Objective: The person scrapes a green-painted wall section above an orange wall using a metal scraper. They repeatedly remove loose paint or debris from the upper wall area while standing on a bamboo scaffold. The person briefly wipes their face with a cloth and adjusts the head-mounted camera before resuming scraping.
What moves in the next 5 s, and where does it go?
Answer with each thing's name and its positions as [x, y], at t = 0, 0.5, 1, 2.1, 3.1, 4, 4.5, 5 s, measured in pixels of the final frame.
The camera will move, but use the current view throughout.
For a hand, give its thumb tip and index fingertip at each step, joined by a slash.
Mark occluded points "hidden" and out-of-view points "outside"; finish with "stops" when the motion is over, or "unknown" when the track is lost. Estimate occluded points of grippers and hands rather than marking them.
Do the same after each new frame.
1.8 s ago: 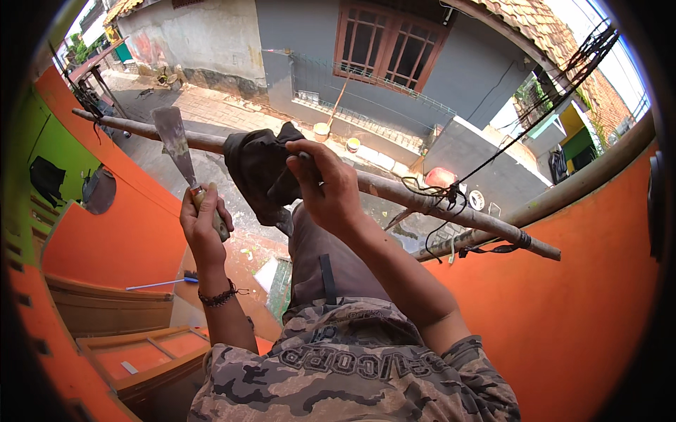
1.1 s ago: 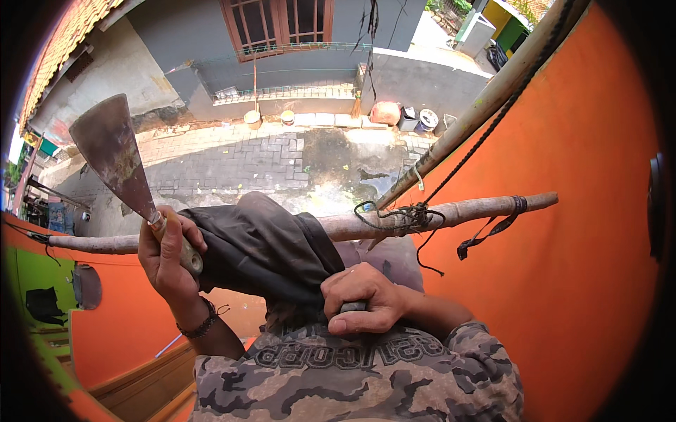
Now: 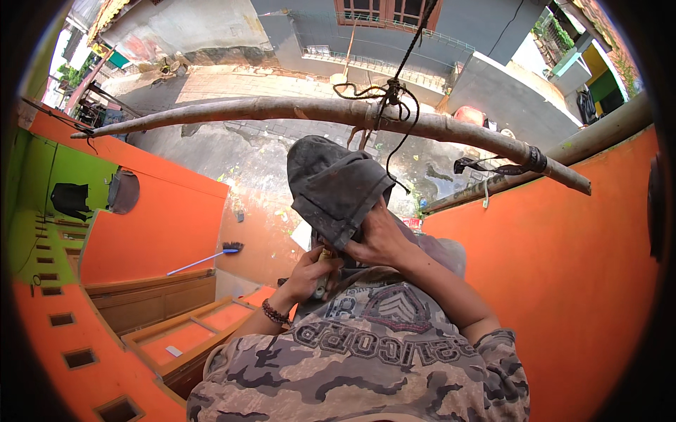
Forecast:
metal scraper with wooden handle: [327, 256] [299, 232] [303, 226] [310, 230] [306, 240] [317, 219] [245, 180] [162, 78]
dark grey cloth: [336, 190] [347, 181] [322, 201] [331, 197] [340, 180] [348, 224] stops
thin black cord: [399, 142] [399, 142] [399, 142] [399, 142] [399, 142] [399, 142] [399, 142] [438, 109]
left hand: [332, 255]/[332, 258] [299, 253]/[301, 261] [302, 253]/[303, 264] [315, 261]/[309, 258] [306, 262]/[302, 259] [280, 254]/[280, 218] [191, 218]/[177, 184] [102, 111]/[111, 67]
right hand: [339, 235]/[341, 196] [376, 169]/[372, 150] [334, 181]/[340, 163] [333, 177]/[340, 161] [328, 188]/[335, 171] [349, 304]/[341, 271] [450, 206]/[470, 187] [488, 127]/[481, 110]

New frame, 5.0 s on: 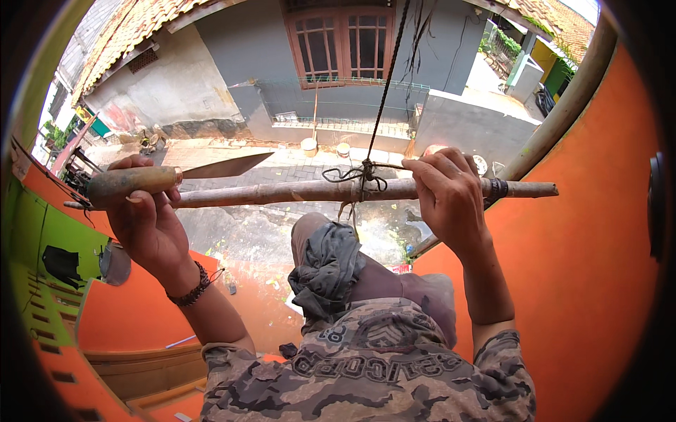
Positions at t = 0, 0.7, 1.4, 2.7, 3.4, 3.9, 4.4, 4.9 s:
metal scraper with wooden handle: [180, 175] [363, 135] [342, 136] [358, 148] [382, 165] [390, 176] [416, 188] [416, 188]
thin black cord: [387, 167] [430, 152] [380, 144] [396, 152] [399, 132] [411, 137] [436, 151] [409, 151]
left hand: [139, 196]/[136, 160] [377, 120]/[378, 107] [360, 128]/[361, 115] [374, 143]/[363, 111] [385, 158]/[386, 134] [395, 170]/[397, 144] [397, 181]/[401, 167] [418, 177]/[424, 165]
right hand: [422, 173]/[414, 162] [413, 106]/[405, 103] [378, 133]/[381, 148] [378, 129]/[379, 132] [416, 99]/[408, 105] [427, 112]/[421, 110] [437, 162]/[438, 143] [414, 156]/[411, 144]

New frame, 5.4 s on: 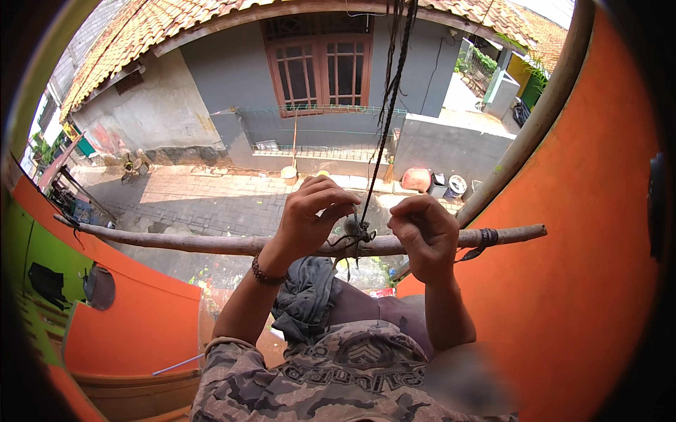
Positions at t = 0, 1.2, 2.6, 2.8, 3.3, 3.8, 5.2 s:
thin black cord: [361, 213] [376, 187] [374, 181] [368, 185] [362, 200] [361, 190] [356, 191]
left hand: [353, 208]/[358, 200] [369, 190]/[372, 176] [366, 186]/[355, 163] [363, 189]/[350, 164] [351, 200]/[340, 176] [352, 193]/[338, 174] [340, 182]/[341, 177]
right hand: [392, 221]/[392, 207] [394, 179]/[389, 164] [385, 173]/[380, 165] [378, 186]/[372, 179] [367, 197]/[365, 197] [368, 182]/[351, 193] [368, 204]/[361, 198]

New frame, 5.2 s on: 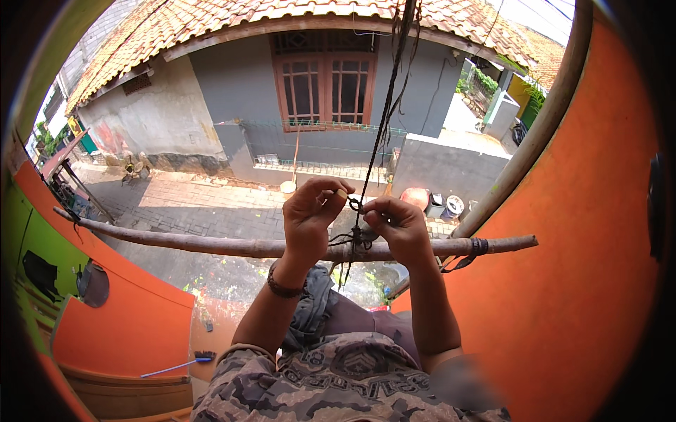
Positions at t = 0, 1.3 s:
thin black cord: [356, 206] [362, 229]
left hand: [343, 195]/[344, 190] [307, 301]/[293, 293]
right hand: [367, 217]/[361, 212] [351, 299]/[349, 292]

